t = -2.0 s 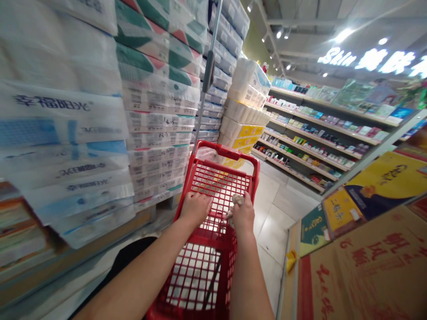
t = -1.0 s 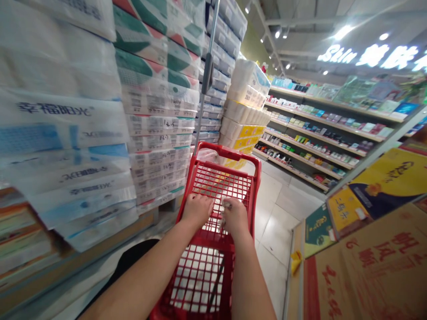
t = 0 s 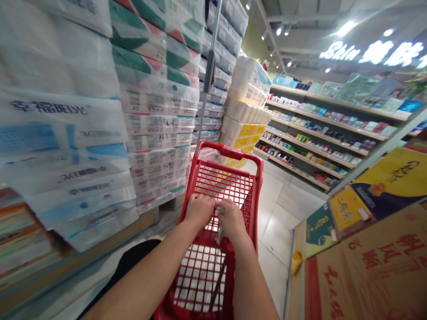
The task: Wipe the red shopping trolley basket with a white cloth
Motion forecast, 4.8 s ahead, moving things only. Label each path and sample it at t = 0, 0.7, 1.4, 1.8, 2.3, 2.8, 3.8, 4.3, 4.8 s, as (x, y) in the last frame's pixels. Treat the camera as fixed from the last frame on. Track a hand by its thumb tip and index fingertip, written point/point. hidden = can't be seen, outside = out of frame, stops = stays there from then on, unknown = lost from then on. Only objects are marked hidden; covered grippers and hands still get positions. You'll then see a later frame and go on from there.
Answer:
white patterned cloth: (220, 218) (218, 216) (217, 217) (220, 216) (231, 203) (212, 217) (218, 214) (228, 206) (216, 214)
right hand: (226, 211)/(217, 205) (227, 210)/(219, 202) (227, 211)/(219, 202) (227, 211)/(220, 205) (232, 207)/(228, 195) (222, 212)/(214, 203) (227, 210)/(220, 201) (230, 207)/(225, 199) (223, 209)/(216, 204)

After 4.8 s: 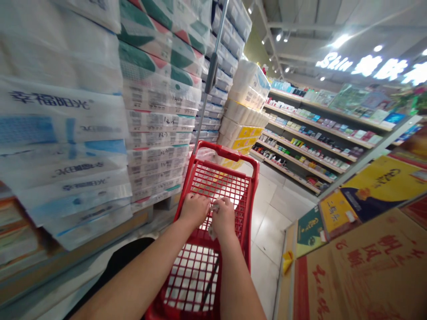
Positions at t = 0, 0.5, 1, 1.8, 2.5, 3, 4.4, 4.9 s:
white patterned cloth: (214, 213) (222, 214) (201, 241) (201, 242) (212, 236) (211, 237) (217, 241) (217, 241)
left hand: (211, 203)/(210, 204) (209, 204)/(209, 205) (204, 208)/(202, 211) (207, 204)/(205, 208) (209, 204)/(206, 206) (209, 204)/(207, 207) (206, 209)/(204, 211) (206, 207)/(205, 210)
right hand: (220, 209)/(214, 204) (224, 216)/(217, 207) (207, 241)/(199, 231) (206, 240)/(199, 234) (217, 233)/(210, 223) (218, 233)/(212, 221) unknown

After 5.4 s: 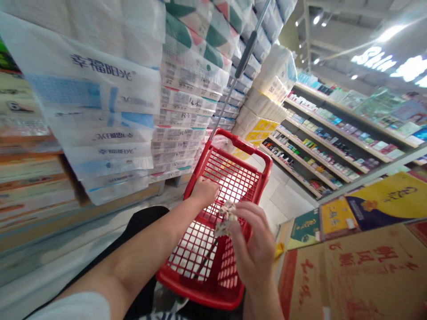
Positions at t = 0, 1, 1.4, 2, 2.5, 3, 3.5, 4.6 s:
white patterned cloth: (226, 219) (244, 190) (239, 194) (237, 191) (239, 192) (235, 196) (228, 189) (238, 190)
right hand: (226, 225)/(229, 207) (241, 194)/(241, 187) (239, 194)/(237, 188) (239, 196)/(240, 184) (239, 195)/(236, 186) (233, 206)/(236, 186) (234, 197)/(229, 185) (236, 198)/(233, 186)

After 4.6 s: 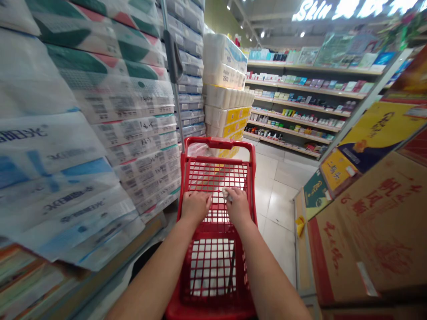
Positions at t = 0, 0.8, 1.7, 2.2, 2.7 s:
white patterned cloth: (226, 194) (219, 200) (228, 197) (215, 208) (227, 206)
right hand: (227, 202)/(220, 192) (227, 206)/(218, 195) (228, 204)/(221, 195) (223, 210)/(215, 206) (226, 213)/(221, 204)

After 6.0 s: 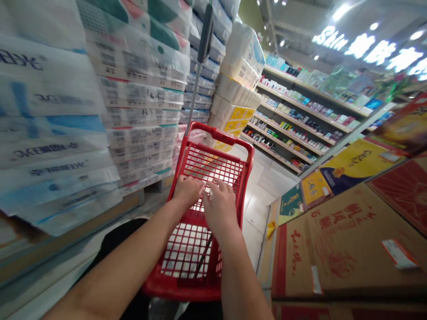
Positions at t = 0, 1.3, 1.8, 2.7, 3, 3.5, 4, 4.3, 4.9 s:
white patterned cloth: (209, 189) (206, 205) (213, 197) (219, 192) (214, 192) (212, 192) (223, 191) (217, 194) (210, 201)
right hand: (204, 196)/(202, 186) (215, 205)/(207, 198) (213, 204)/(209, 196) (218, 199)/(214, 190) (213, 201)/(211, 188) (214, 200)/(210, 190) (219, 197)/(216, 190) (217, 199)/(213, 191) (211, 205)/(206, 200)

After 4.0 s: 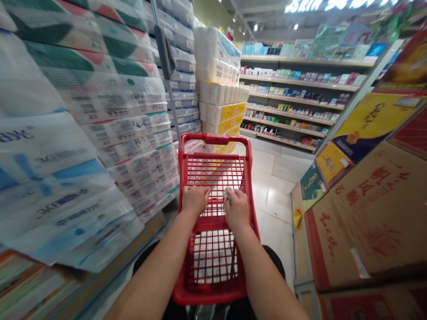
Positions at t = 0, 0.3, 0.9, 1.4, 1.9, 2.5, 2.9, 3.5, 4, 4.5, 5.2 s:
white patterned cloth: (228, 195) (223, 199) (217, 207) (210, 218) (220, 207) (217, 206) (226, 204) (225, 204) (211, 206) (227, 197) (223, 202)
right hand: (225, 201)/(221, 195) (224, 204)/(218, 197) (219, 212)/(212, 208) (215, 219)/(208, 222) (219, 209)/(215, 212) (220, 209)/(213, 208) (225, 204)/(219, 201) (224, 204)/(217, 199) (218, 207)/(210, 205) (227, 201)/(220, 198) (227, 204)/(220, 202)

